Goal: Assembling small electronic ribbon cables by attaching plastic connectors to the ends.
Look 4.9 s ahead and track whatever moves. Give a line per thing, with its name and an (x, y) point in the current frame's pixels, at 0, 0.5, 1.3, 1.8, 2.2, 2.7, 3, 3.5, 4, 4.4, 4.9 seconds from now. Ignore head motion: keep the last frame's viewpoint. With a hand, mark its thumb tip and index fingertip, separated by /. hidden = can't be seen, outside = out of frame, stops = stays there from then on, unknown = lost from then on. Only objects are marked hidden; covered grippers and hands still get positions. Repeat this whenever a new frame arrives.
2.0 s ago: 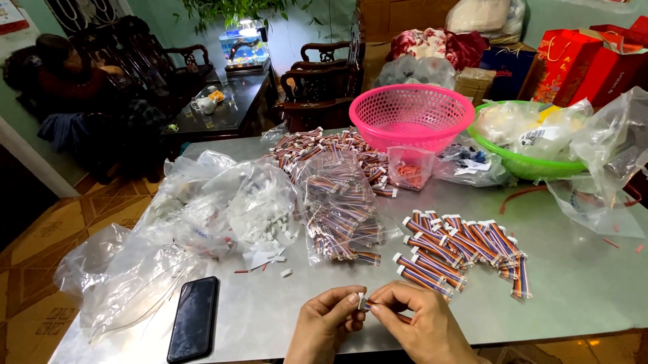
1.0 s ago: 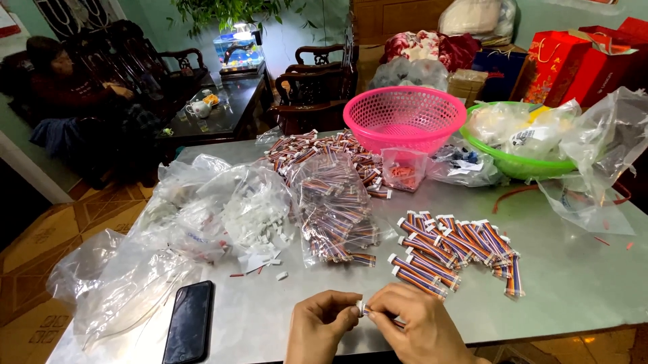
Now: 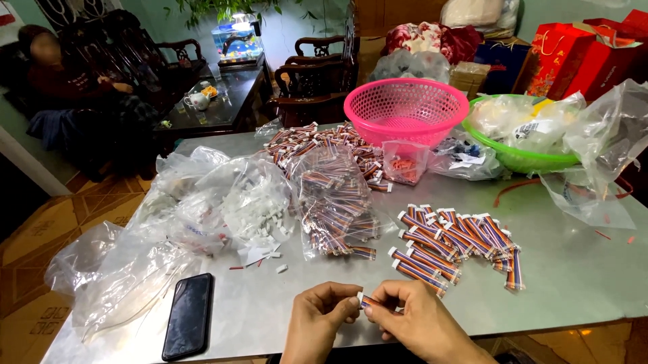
multicolored ribbon cable: (373, 302) (369, 299) (372, 299) (362, 296) (380, 287) (404, 276) (418, 269) stops
multicolored ribbon cable: (359, 252) (359, 252) (359, 252) (359, 252) (359, 250) (364, 262) (370, 276) (370, 287) (370, 289) (373, 307) (375, 322)
white plastic connector: (360, 298) (358, 294) (360, 295) hidden hidden hidden (395, 261) stops
left hand: (359, 300)/(362, 294) (354, 291)/(360, 303) (356, 290)/(359, 307) (357, 290)/(359, 304) (357, 290)/(358, 286) (351, 289)/(350, 286) (373, 304)/(371, 304) (366, 315)/(365, 321) (369, 320)/(366, 327) (364, 309)/(363, 302) (372, 300)/(366, 302)
right hand: (363, 308)/(369, 318) (362, 305)/(366, 314) (362, 306)/(364, 314) (361, 302)/(362, 313) (363, 255)/(364, 247) (381, 274)/(381, 275) (367, 295)/(373, 293) (361, 303)/(366, 302) (361, 303)/(368, 309) (364, 300)/(374, 311) (366, 313)/(377, 320)

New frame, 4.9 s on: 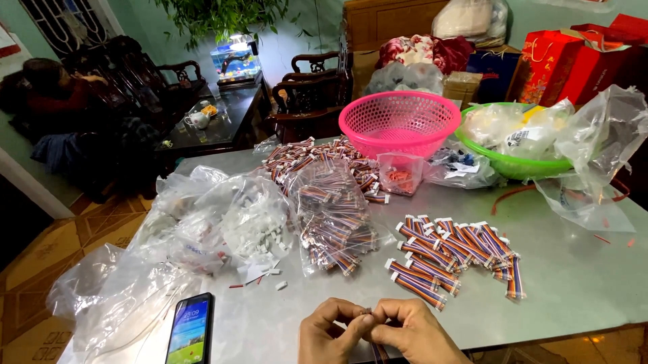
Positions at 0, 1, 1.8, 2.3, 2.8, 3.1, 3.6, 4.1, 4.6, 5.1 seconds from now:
multicolored ribbon cable: (375, 339) (374, 304) (370, 307) (375, 310) (370, 312) (372, 313) (370, 314) (371, 313) (374, 316) (367, 316)
white plastic connector: (281, 285) hidden (352, 302) (356, 303) stops
left hand: (372, 316)/(366, 319) (318, 299)/(306, 279) (346, 301)/(351, 291) (351, 302)/(356, 293) (355, 305)/(359, 299) (357, 314)/(361, 300) (359, 315)/(361, 304) (358, 313)/(361, 305) (357, 314)/(360, 304) (353, 306)/(358, 316)
right hand: (366, 330)/(378, 337) (371, 307)/(370, 311) (370, 309)/(365, 317) (369, 310)/(366, 318) (371, 312)/(375, 323) (374, 315)/(376, 325) (369, 316)/(372, 326) (369, 311)/(370, 322) (366, 319)/(372, 328) (360, 321)/(366, 330)

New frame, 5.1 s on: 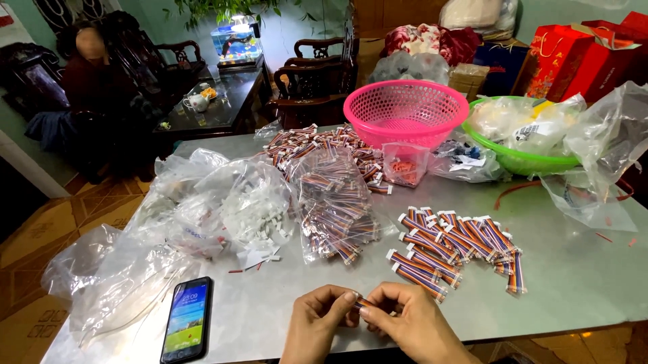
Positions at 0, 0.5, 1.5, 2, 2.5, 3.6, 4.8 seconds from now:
multicolored ribbon cable: (369, 304) (363, 304) (372, 301) (398, 289) (410, 281) (417, 274) (410, 275)
multicolored ribbon cable: hidden hidden hidden hidden hidden (324, 277) (339, 288)
white plastic connector: (357, 296) hidden hidden (378, 282) (387, 274) (394, 264) (396, 256)
left hand: (354, 294)/(358, 304) (353, 294)/(359, 307) (354, 291)/(355, 309) (349, 277)/(350, 287) (339, 260)/(337, 254) (315, 297)/(316, 283) (341, 306)/(319, 290)
right hand: (360, 309)/(366, 318) (365, 305)/(365, 312) (363, 308)/(364, 317) (385, 291)/(379, 291) (391, 282)/(391, 287) (391, 275)/(398, 267) (335, 304)/(335, 308)

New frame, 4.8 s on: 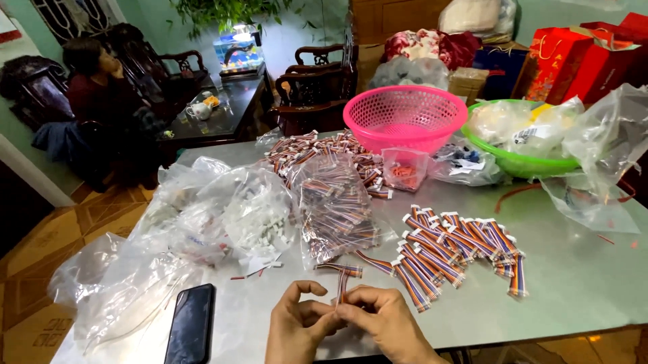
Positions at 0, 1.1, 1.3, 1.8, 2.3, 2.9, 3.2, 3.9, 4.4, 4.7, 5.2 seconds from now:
multicolored ribbon cable: (341, 293) (365, 328) (367, 345) (363, 312) (377, 298) (372, 296) (371, 303) (373, 301) (374, 308) stops
white plastic connector: hidden hidden hidden hidden (265, 269) (323, 287) (356, 298) (355, 297) (360, 304) stops
left hand: (343, 310)/(322, 296) (356, 315)/(355, 300) (363, 315)/(360, 318) (358, 304)/(356, 311) (279, 269)/(277, 261) (333, 298)/(343, 292) (355, 303)/(353, 295) (351, 298)/(354, 289) (357, 304)/(360, 296) (360, 311)/(362, 299) (359, 314)/(361, 303)
right hand: (337, 309)/(338, 313) (357, 319)/(370, 328) (357, 326)/(367, 336) (361, 313)/(373, 326) (375, 302)/(373, 306) (366, 297)/(371, 306) (365, 304)/(363, 312) (369, 304)/(368, 311) (372, 306)/(376, 321) (377, 311)/(377, 323) (369, 314)/(380, 325)

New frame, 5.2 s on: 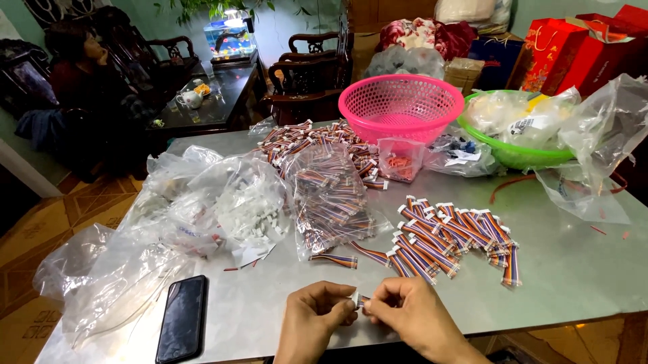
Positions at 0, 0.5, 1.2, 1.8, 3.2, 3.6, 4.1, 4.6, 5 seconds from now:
multicolored ribbon cable: (367, 301) (351, 308) (362, 305) (359, 308) (375, 281) (421, 292) stops
multicolored ribbon cable: (371, 254) (371, 254) (371, 254) (371, 254) (371, 254) (355, 254) (356, 246) (358, 269) (365, 286)
white plastic connector: (355, 298) (355, 298) (356, 296) hidden (375, 264) hidden hidden hidden (391, 255)
left hand: (353, 305)/(354, 294) (349, 302)/(354, 292) (352, 301)/(355, 291) (353, 293)/(359, 298) (345, 284)/(349, 277) (353, 292)/(354, 295) (365, 290)/(360, 272) (368, 288)/(368, 289) (366, 308)/(370, 316)
right hand: (363, 305)/(373, 316) (363, 301)/(363, 310) (361, 305)/(365, 314) (362, 299)/(363, 308) (382, 272)/(379, 277) (374, 253)/(364, 253) (368, 252)/(365, 248) (366, 270)/(366, 256) (361, 304)/(361, 304)

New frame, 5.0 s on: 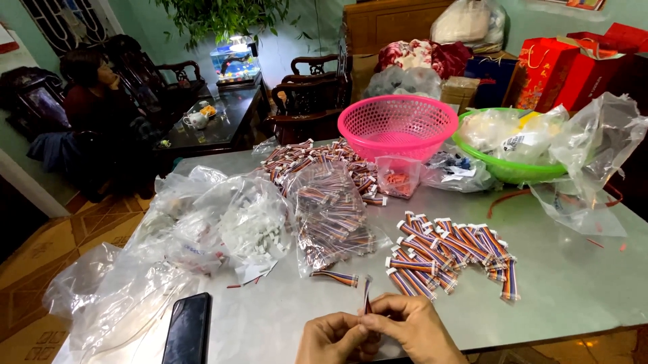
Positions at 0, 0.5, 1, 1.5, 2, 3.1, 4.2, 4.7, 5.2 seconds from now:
multicolored ribbon cable: (367, 301) (369, 309) (367, 333) (383, 350) (360, 311) (372, 305) (368, 315) (372, 318) (373, 320)
left hand: (368, 324)/(372, 332) (368, 337)/(367, 345) (365, 324)/(363, 320) (373, 321)/(367, 327) (354, 305)/(354, 305) (309, 275)/(312, 274) (349, 309)/(354, 303) (355, 319)/(358, 306) (356, 325)/(362, 311)
right hand: (362, 320)/(363, 320) (360, 324)/(366, 331) (357, 325)/(373, 344) (368, 338)/(380, 344) (361, 308)/(362, 319) (368, 305)/(372, 315) (366, 316)/(365, 324) (372, 317)/(375, 329) (376, 329)/(378, 336)

